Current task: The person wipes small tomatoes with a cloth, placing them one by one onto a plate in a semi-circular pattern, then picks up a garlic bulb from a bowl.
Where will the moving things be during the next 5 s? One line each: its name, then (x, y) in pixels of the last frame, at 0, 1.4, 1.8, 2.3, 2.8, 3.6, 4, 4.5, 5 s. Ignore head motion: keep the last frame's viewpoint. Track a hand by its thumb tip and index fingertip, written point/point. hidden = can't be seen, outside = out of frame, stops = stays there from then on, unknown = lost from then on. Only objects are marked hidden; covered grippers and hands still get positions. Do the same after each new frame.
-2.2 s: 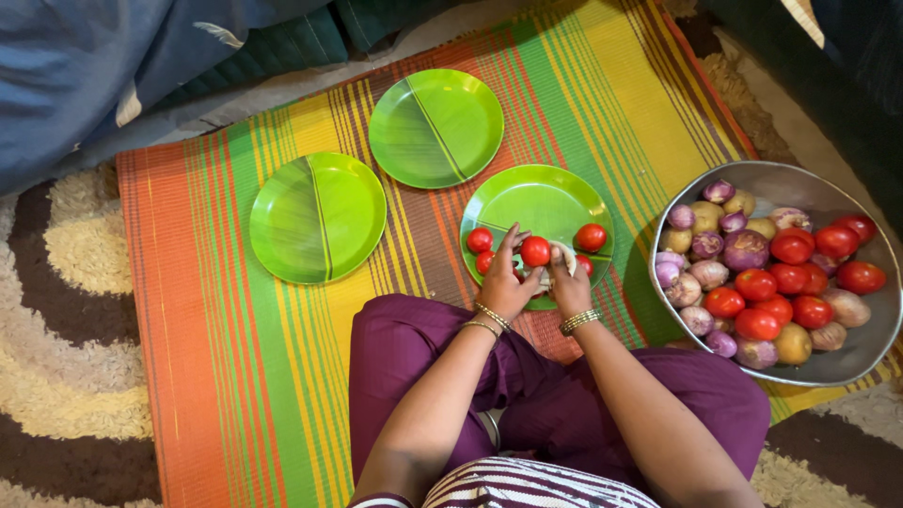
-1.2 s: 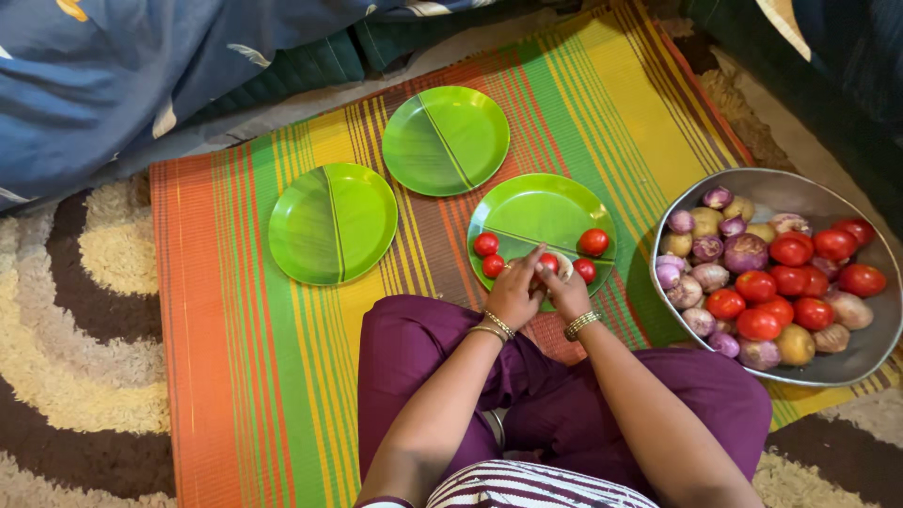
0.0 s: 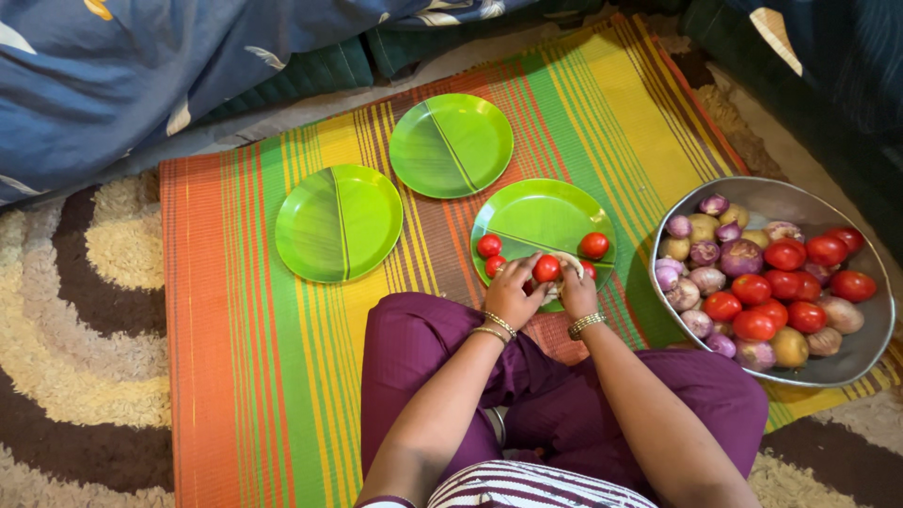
small red tomato: (546, 268) (538, 275) (531, 272) (527, 273) (534, 266) (544, 272) (537, 262) (503, 223) (513, 230)
small white cloth: (564, 268) (565, 267) (561, 268) (557, 272) (557, 265) (554, 280) (554, 286) (547, 293) (545, 296)
left hand: (551, 286)/(541, 253) (535, 288)/(532, 258) (533, 285)/(530, 260) (533, 275)/(530, 265) (524, 261)/(531, 263) (535, 263)/(540, 264) (546, 266)/(534, 247) (511, 237)/(503, 212) (514, 244)/(516, 222)
right hand: (566, 262)/(554, 259) (556, 272)/(561, 260) (554, 275)/(557, 262) (547, 281)/(549, 272) (549, 278)/(552, 255) (551, 268)/(548, 273) (553, 274)/(551, 283) stops

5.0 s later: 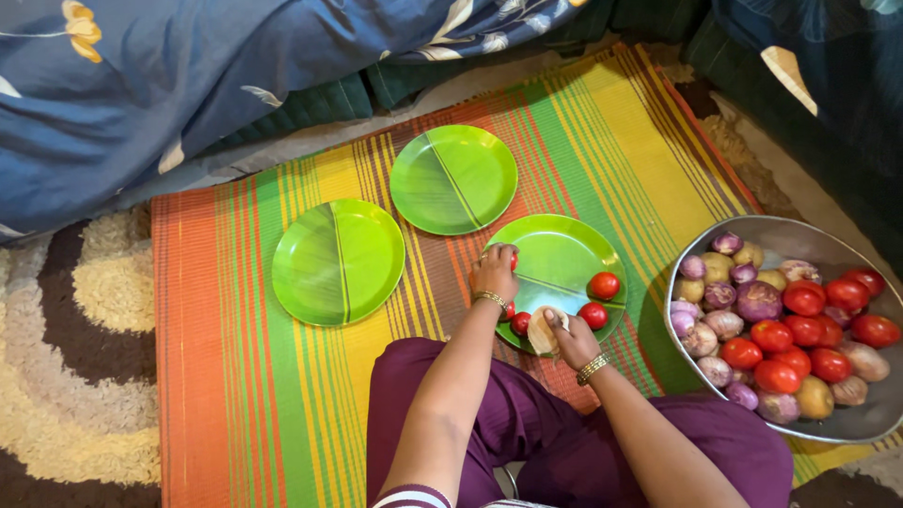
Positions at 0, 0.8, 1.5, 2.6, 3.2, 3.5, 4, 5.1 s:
small red tomato: (512, 261) (504, 258) (506, 258) (511, 265) (486, 263) stops
red tomato: (770, 336) (770, 336) (770, 336) hidden (583, 292) (538, 309) (549, 304) (553, 305)
small white cloth: (545, 330) (542, 332) (564, 314) (772, 322) (597, 288) (548, 310) (567, 300) (570, 302)
left hand: (512, 274)/(515, 252) (513, 267)/(499, 244) (512, 268)/(501, 242) (521, 272)/(500, 244) (529, 282)/(537, 280) (524, 292)/(537, 294) (536, 296)/(544, 286) (542, 310)/(551, 287)
right hand: (548, 313)/(544, 318) (543, 314)/(541, 320) (560, 308)/(564, 303) (758, 333)/(801, 326) (576, 307)/(602, 278) (532, 319)/(551, 290) (562, 297)/(556, 298) (570, 295)/(557, 291)

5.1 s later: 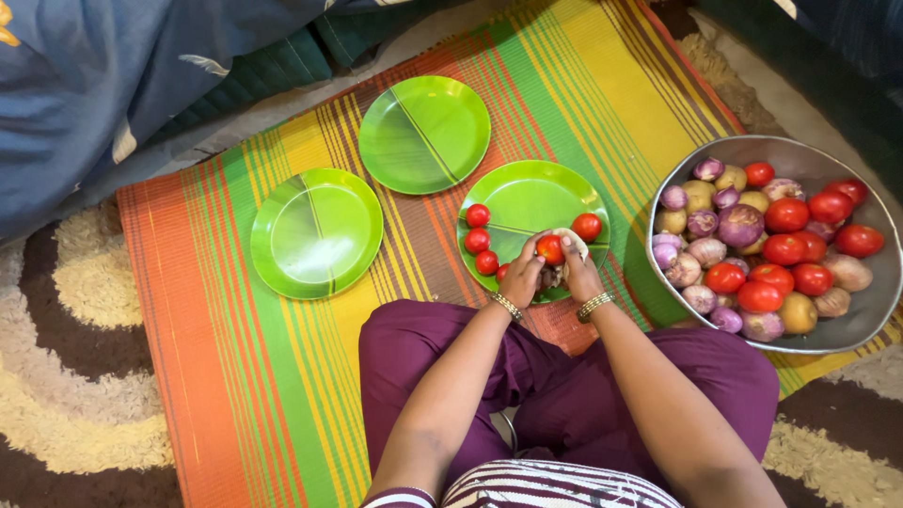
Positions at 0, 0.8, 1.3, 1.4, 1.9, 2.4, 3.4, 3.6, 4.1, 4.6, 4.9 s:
red tomato: (550, 250) (550, 248) (540, 246) (545, 246) (547, 246) (541, 233) (537, 241) (543, 248) (525, 241) (534, 239) (535, 240)
small white cloth: (569, 246) (571, 246) (565, 242) (564, 244) (565, 248) (562, 252) (546, 268) (542, 274) (551, 258) (556, 253) (557, 251)
left hand: (540, 256)/(548, 232) (560, 264)/(548, 231) (555, 262)/(539, 227) (554, 264)/(541, 228) (554, 265)/(545, 229) (544, 252)/(536, 219) (538, 241)/(531, 229) (536, 240)/(536, 234) (507, 229)/(521, 228) (524, 231)/(528, 230) (526, 232)/(527, 232)
right hand: (568, 238)/(555, 236) (571, 235)/(554, 238) (556, 241)/(552, 239) (547, 246)/(551, 236) (547, 249)/(544, 248) (547, 247)/(547, 256) (538, 265)/(535, 267) (533, 276)/(531, 275) (545, 254)/(541, 255) (541, 253)/(547, 248) (543, 251)/(550, 244)

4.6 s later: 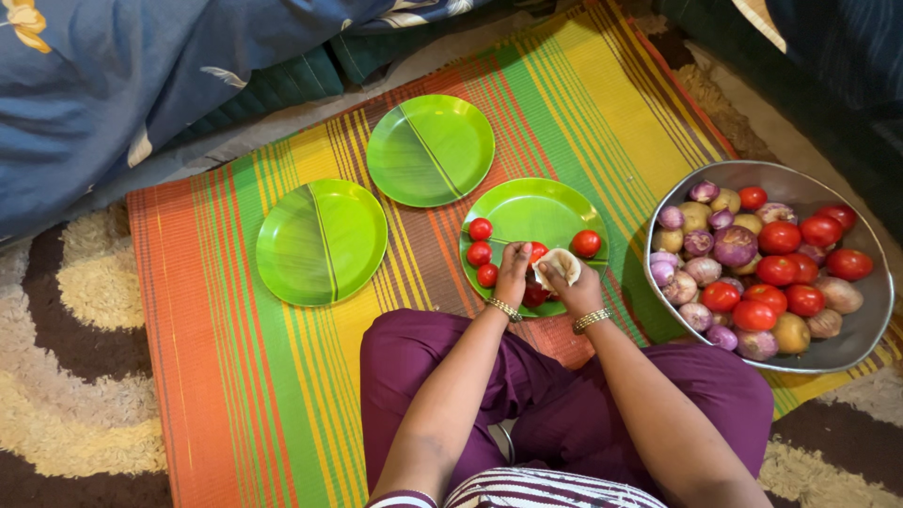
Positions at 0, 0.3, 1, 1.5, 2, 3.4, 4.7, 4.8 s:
red tomato: (535, 254) (535, 255) (541, 265) (538, 263) (554, 263) stops
small white cloth: (556, 268) (557, 266) (574, 256) (552, 257) (560, 273) (566, 264) stops
left hand: (525, 246)/(528, 245) (527, 246)/(527, 247) (524, 249)/(541, 255) (520, 247)/(526, 250) (535, 258)/(538, 237) (552, 275)/(546, 237) (546, 286)/(543, 237) (546, 287)/(546, 240)
right hand: (542, 267)/(547, 263) (543, 266)/(550, 259) (564, 253)/(569, 251) (538, 282)/(543, 236) (547, 267)/(545, 253) (560, 254)/(554, 250) (542, 267)/(543, 254) (545, 266)/(544, 257)

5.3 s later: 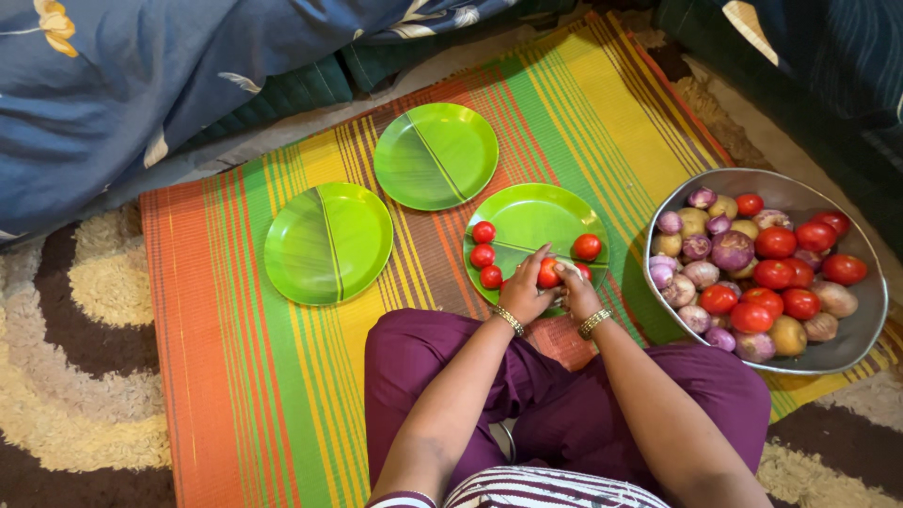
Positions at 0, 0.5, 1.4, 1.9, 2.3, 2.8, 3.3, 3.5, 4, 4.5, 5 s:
red tomato: (549, 271) (542, 270) (529, 264) (528, 271) (529, 274) (548, 264) (546, 263) (546, 265) (550, 259) stops
left hand: (561, 291)/(550, 243) (559, 286)/(542, 242) (518, 254)/(527, 253) (510, 245)/(535, 258) (522, 245)/(539, 266) (548, 263)/(547, 253) (546, 265)/(548, 254) (533, 257)/(545, 253) (541, 257)/(548, 244) (551, 264)/(554, 247) (543, 260)/(553, 248)
right hand: (561, 267)/(553, 265) (557, 266)/(551, 268) (547, 270)/(550, 266) (546, 271)/(539, 277) (544, 271)/(540, 275) (554, 264)/(550, 270) (564, 256)/(559, 266) (566, 254)/(562, 266) (567, 252)/(562, 256) (562, 256)/(558, 258) (574, 251)/(568, 261)

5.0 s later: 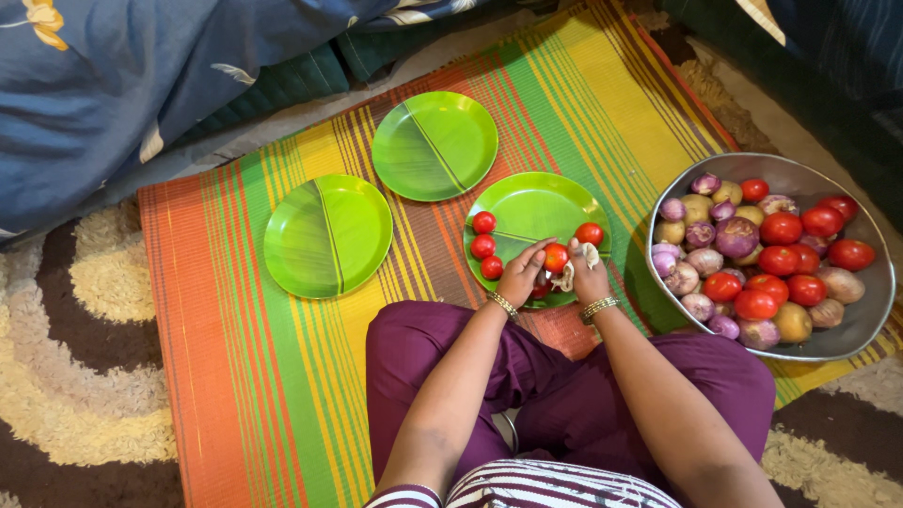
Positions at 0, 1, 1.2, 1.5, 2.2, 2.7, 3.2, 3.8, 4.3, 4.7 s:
red tomato: (555, 257) (545, 257) (539, 258) (537, 253) (547, 261) (555, 266) (539, 255) (536, 259) (544, 261) (532, 268)
small white cloth: (580, 261) (574, 261) (587, 247) (548, 248) (539, 259) (556, 248) (550, 255) (546, 260) (562, 254) (547, 264)
left hand: (544, 253)/(554, 240) (534, 247)/(547, 246) (523, 243)/(546, 253) (521, 245)/(532, 240) (519, 246)/(540, 269) (544, 262)/(549, 275) (544, 274)/(529, 250) (542, 274)/(540, 242) (547, 281)/(546, 242) (550, 285)/(537, 239)
right hand: (575, 243)/(569, 253) (561, 249)/(565, 258) (587, 238)/(586, 243) (552, 252)/(551, 232) (530, 272)/(541, 241) (575, 241)/(557, 246) (556, 250)/(550, 253) (544, 258)/(551, 248) (564, 246)/(556, 247) (547, 258)/(539, 251)

